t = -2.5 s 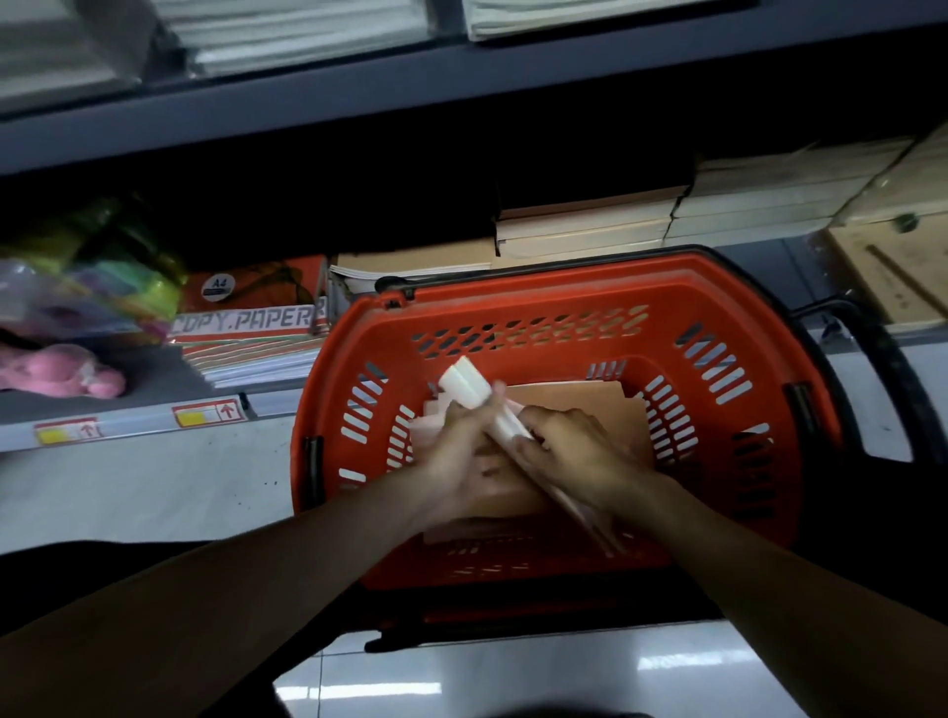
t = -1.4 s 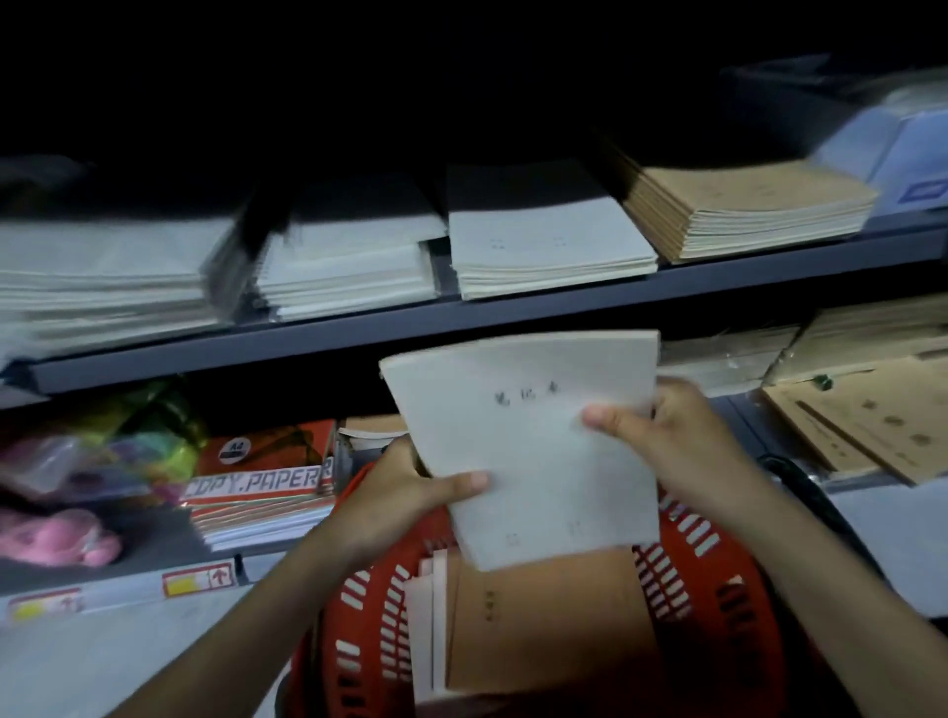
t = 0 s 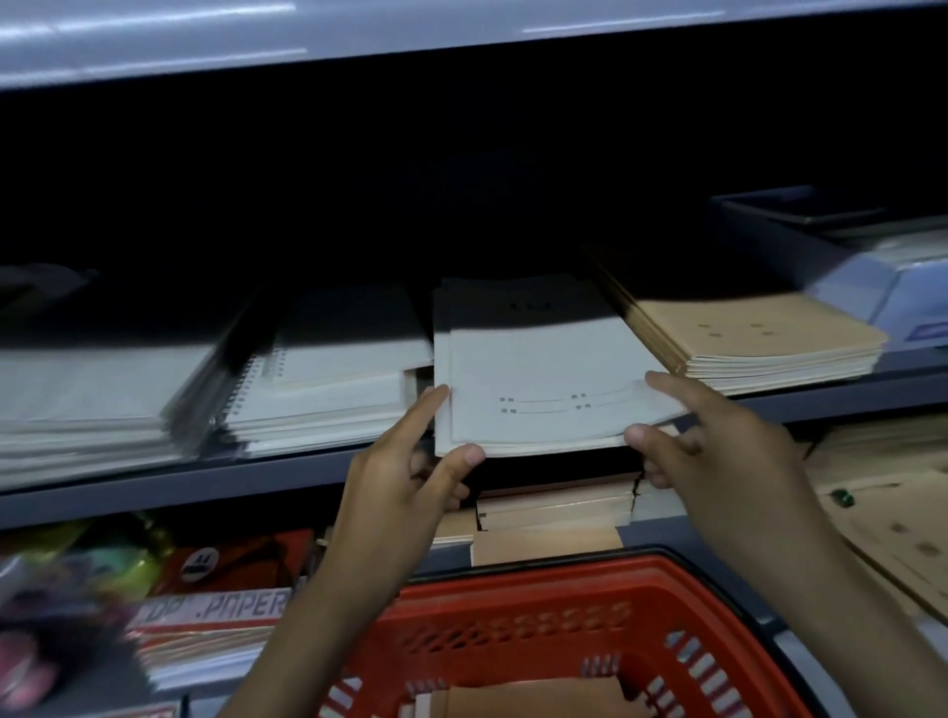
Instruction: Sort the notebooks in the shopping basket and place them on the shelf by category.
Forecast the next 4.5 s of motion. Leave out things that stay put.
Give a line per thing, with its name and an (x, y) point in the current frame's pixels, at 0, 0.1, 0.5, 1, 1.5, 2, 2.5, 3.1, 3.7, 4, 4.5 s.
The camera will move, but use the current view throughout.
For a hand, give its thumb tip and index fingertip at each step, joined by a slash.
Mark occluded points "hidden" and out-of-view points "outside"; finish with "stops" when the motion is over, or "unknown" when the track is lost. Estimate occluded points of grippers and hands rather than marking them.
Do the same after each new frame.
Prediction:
white exercise books: (541, 360) (537, 354) (531, 339) (531, 332) (533, 345) stops
brown kraft exercise books: (533, 700) (533, 700) (533, 700) (533, 700) (533, 700) outside outside outside outside (526, 705) (544, 436)
left hand: (479, 447)/(446, 374) (470, 434)/(440, 366) (476, 407)/(435, 341) (478, 400)/(439, 355) (498, 526)/(491, 478) outside (466, 712)/outside outside outside (460, 705)/(473, 656) (487, 519)/(480, 490)
right hand: (630, 425)/(641, 365) (628, 420)/(638, 363) (625, 409)/(630, 351) (626, 402)/(643, 359) (610, 486)/(642, 418) outside outside outside outside (580, 677)/(579, 666) (635, 415)/(625, 392)

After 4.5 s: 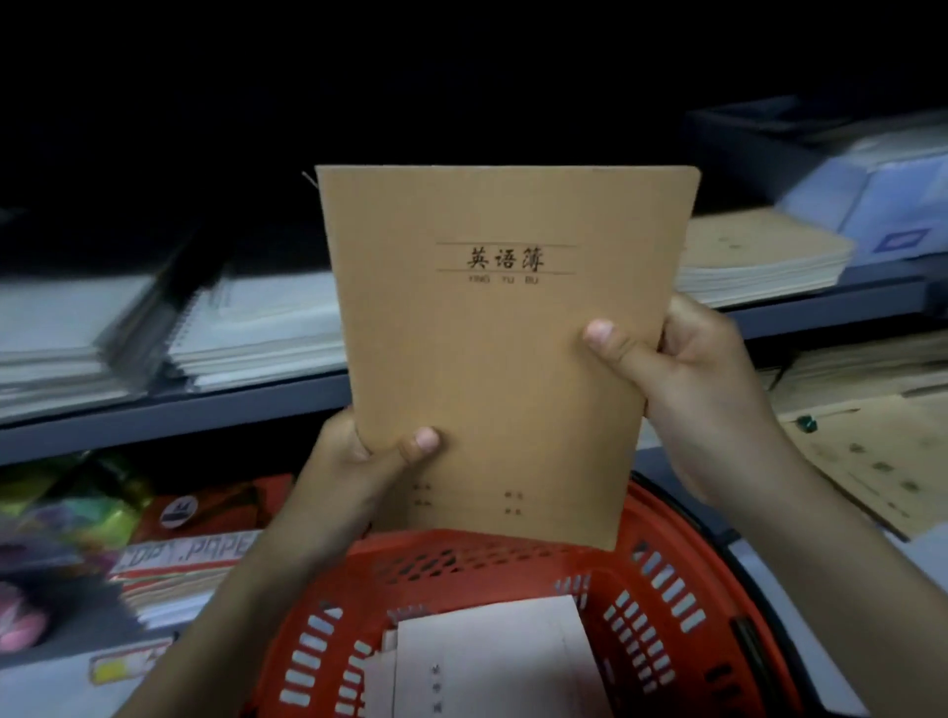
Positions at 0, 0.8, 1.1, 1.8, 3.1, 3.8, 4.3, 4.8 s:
brown kraft exercise books: (501, 352) (696, 233) (716, 238) (700, 220) hidden hidden hidden (699, 221)
white exercise books: (496, 666) hidden hidden hidden (492, 713) (463, 678) (474, 696) (468, 702)
left hand: (443, 435)/(439, 411) (637, 206)/(647, 190) (682, 234)/(689, 201) (712, 259)/(666, 216) outside (421, 621)/(444, 647) (441, 666)/(430, 652) (413, 700)/(415, 665)
right hand: (589, 320)/(578, 296) (824, 243)/(831, 211) (838, 294)/(856, 235) (823, 259)/(849, 223) (484, 680)/(481, 667) (460, 691)/(464, 672) (484, 675)/(472, 599) (491, 688)/(511, 622)

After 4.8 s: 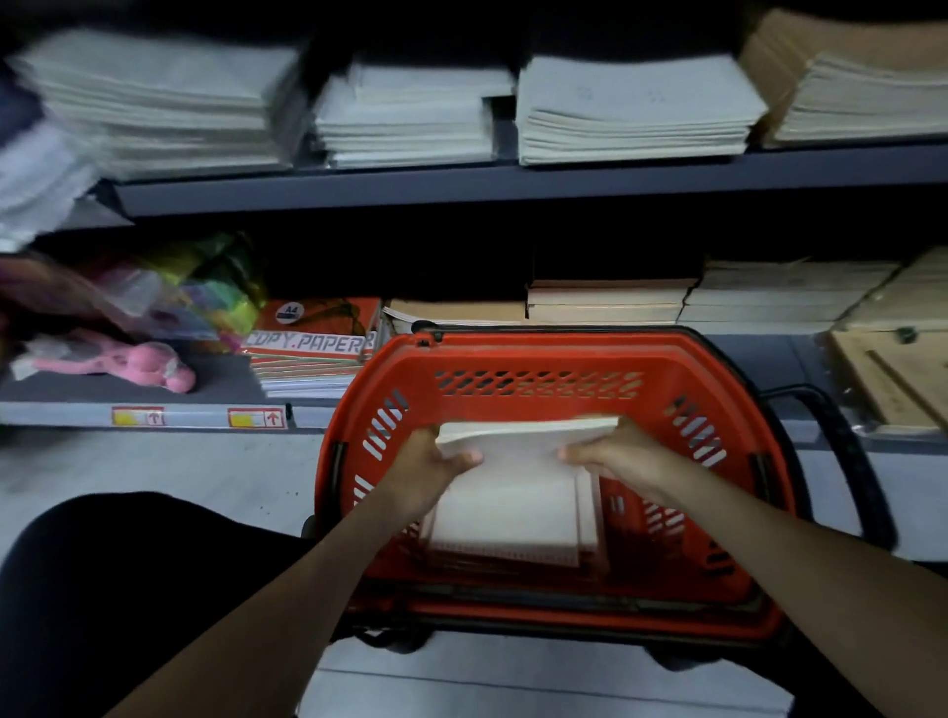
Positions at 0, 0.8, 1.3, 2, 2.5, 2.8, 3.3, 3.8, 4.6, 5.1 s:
white exercise books: (521, 471) (545, 274) (600, 90) (631, 121) (643, 65) (628, 58) (631, 51) (644, 66) stops
small wrapped spiral notebook: hidden (526, 473) (526, 473) (526, 473) (526, 473) (526, 473) (526, 473) (526, 473) (532, 453) (511, 338)
left hand: (480, 456)/(485, 434) (499, 335)/(492, 312) (484, 68)/(513, 78) (523, 126)/(533, 93) (603, 143)/(574, 45) (582, 139)/(545, 46) (577, 114)/(530, 57) (524, 334)/(530, 329) (516, 459)/(514, 435) (478, 313)/(474, 289)
right hand: (544, 460)/(562, 433) (601, 207)/(606, 213) (645, 152)/(656, 110) (687, 167)/(741, 99) (716, 151)/(742, 69) (726, 118)/(730, 92) (719, 111)/(728, 85) (604, 278)/(602, 267) (544, 507)/(554, 483) (544, 378)/(537, 354)

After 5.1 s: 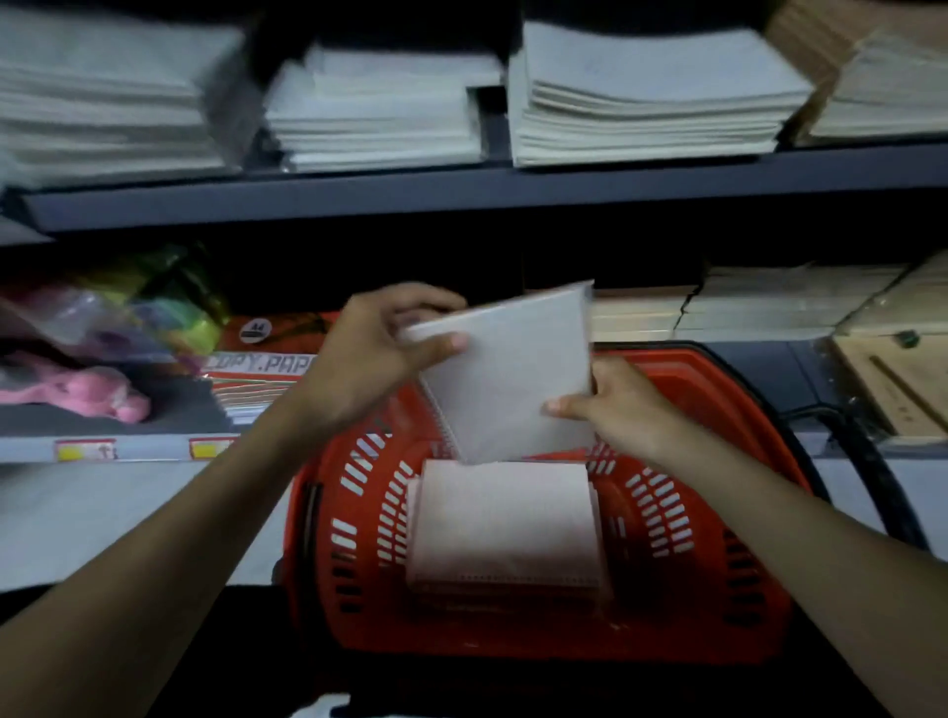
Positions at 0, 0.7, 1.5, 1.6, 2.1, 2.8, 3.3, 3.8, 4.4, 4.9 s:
small wrapped spiral notebook: (511, 373) outside (329, 25) (328, 24) (329, 25) (346, 28) (363, 46) stops
large wrapped spiral notebook: (504, 521) (504, 521) (504, 521) (504, 521) (504, 521) (504, 521) (504, 521) (493, 520) (516, 492) (504, 489)
left hand: (470, 342)/(465, 313) (289, 144)/(309, 120) (312, 116)/(252, 32) (307, 117)/(246, 33) (320, 115)/(213, 13) (307, 110)/(247, 41) (360, 185)/(317, 109) (426, 556)/(421, 560) (477, 463)/(498, 492) (557, 588)/(544, 522)
right hand: (545, 408)/(535, 380) (453, 144)/(484, 64) (367, 48)/(456, 31) (372, 44)/(456, 17) (379, 104)/(445, 22) (408, 74)/(477, 46) (476, 163)/(494, 138) (548, 573)/(550, 528) (536, 545)/(528, 494) (508, 515)/(489, 448)

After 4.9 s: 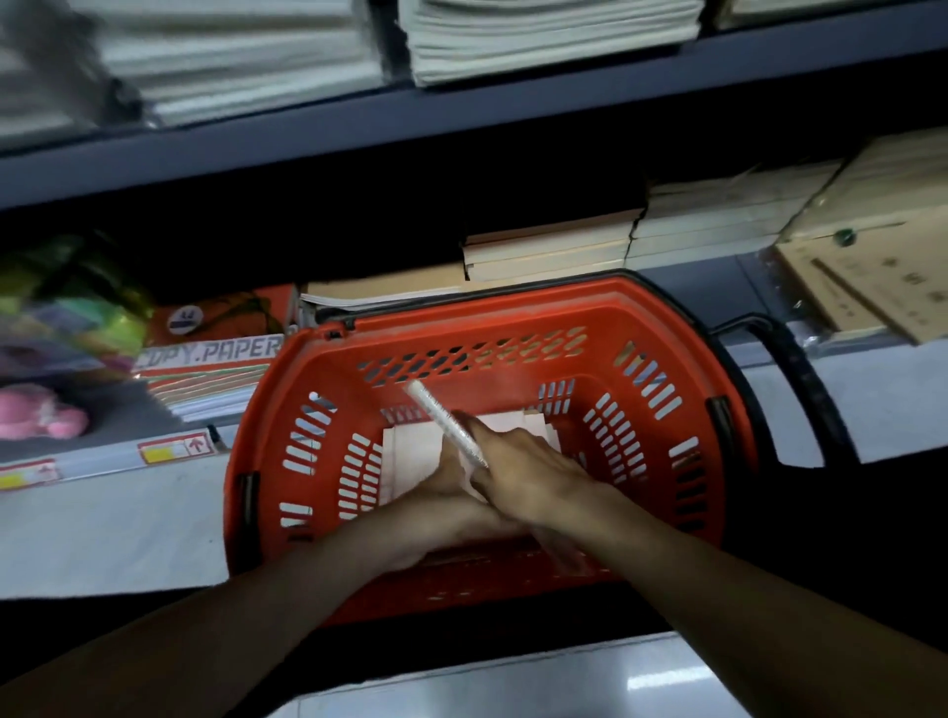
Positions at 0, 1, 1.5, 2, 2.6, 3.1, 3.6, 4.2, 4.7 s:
large wrapped spiral notebook: (467, 441) outside outside outside outside hidden hidden hidden outside
small wrapped spiral notebook: (422, 456) (422, 456) (422, 456) (422, 456) (422, 456) (422, 456) (453, 467) (459, 390) outside
left hand: (531, 527)/(512, 467) outside outside outside outside (408, 439)/(407, 441) (423, 497)/(407, 496) (423, 365)/(423, 349) (130, 60)/(165, 58)
right hand: (476, 466)/(449, 404) (325, 141)/(285, 80) outside outside outside (454, 412)/(447, 414) (495, 517)/(511, 477) (512, 408)/(505, 389) outside

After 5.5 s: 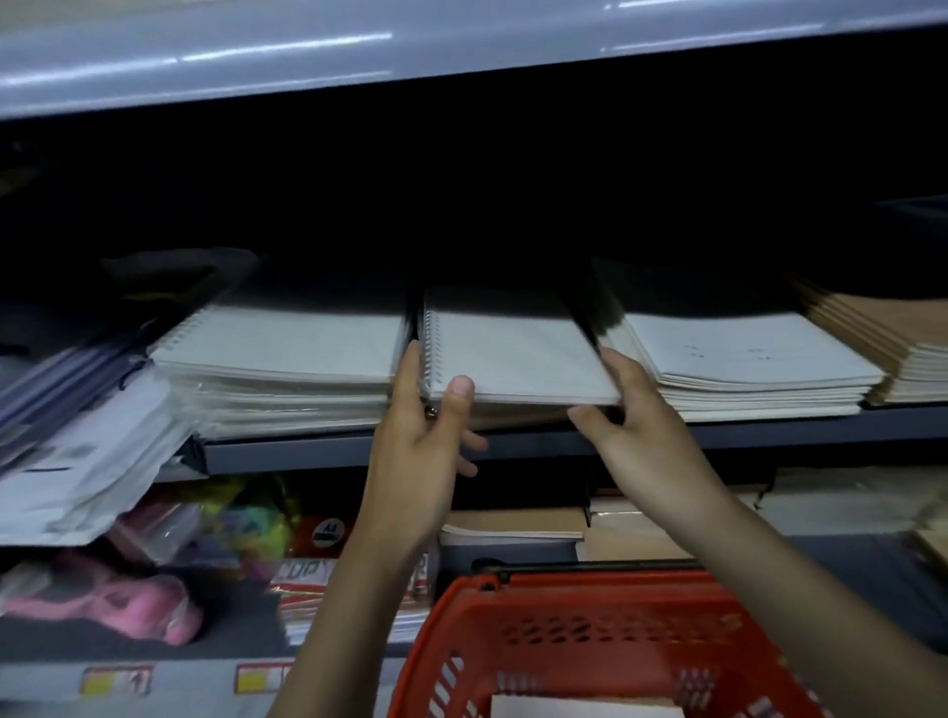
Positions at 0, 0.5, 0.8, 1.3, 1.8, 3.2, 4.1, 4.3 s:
white exercise books: (585, 709) (585, 709) (585, 709) outside outside (866, 487) (851, 370) (852, 373)
left hand: (458, 374)/(413, 328) (465, 356)/(446, 387) (497, 444)/(478, 412) outside outside (746, 484)/(679, 423) (700, 386)/(713, 398) (719, 414)/(684, 371)
right hand: (570, 400)/(590, 340) (563, 365)/(599, 342) (601, 449)/(624, 400) outside outside (925, 544)/(836, 479) (900, 376)/(912, 328) (915, 465)/(902, 389)

